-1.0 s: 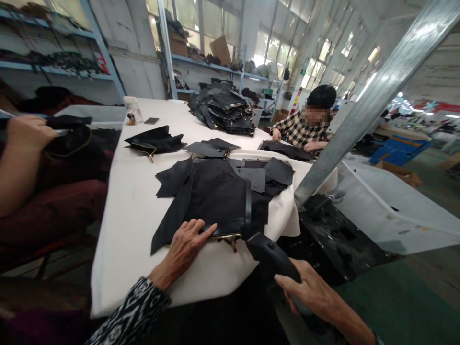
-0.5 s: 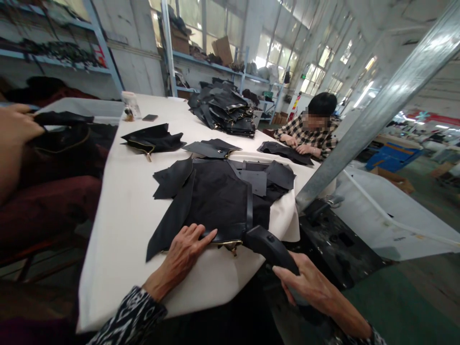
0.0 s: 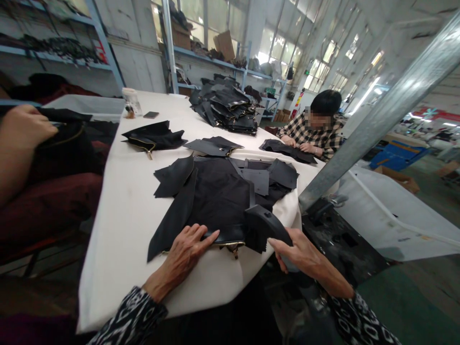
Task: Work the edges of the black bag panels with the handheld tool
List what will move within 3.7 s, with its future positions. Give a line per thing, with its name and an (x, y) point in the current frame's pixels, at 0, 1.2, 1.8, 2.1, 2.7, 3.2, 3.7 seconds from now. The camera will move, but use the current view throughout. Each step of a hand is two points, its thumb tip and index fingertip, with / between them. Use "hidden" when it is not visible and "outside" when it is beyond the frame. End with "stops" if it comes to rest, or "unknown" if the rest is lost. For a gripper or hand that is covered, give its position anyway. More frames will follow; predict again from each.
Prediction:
black handheld electric trimmer: (270, 226) (242, 250) (221, 231) (212, 244) (262, 244) (315, 244) (308, 252)
black bag panel with gold zipper: (210, 206) hidden (207, 199) (210, 201) (223, 193) (222, 195) (222, 199)
right hand: (268, 240)/(275, 255) (241, 271)/(252, 281) (218, 249)/(229, 261) (211, 258)/(223, 268) unknown

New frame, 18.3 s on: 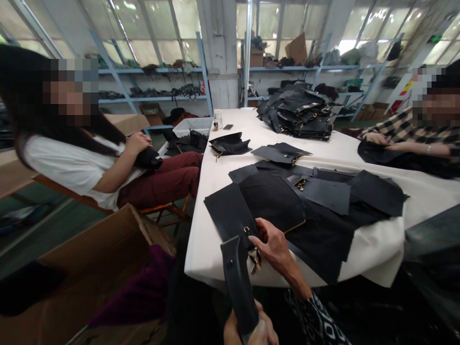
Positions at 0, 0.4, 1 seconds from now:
black handheld electric trimmer: hidden (254, 265) (249, 257)
right hand: (254, 237)/(253, 222) (265, 244)/(257, 221) (263, 241)/(260, 219)

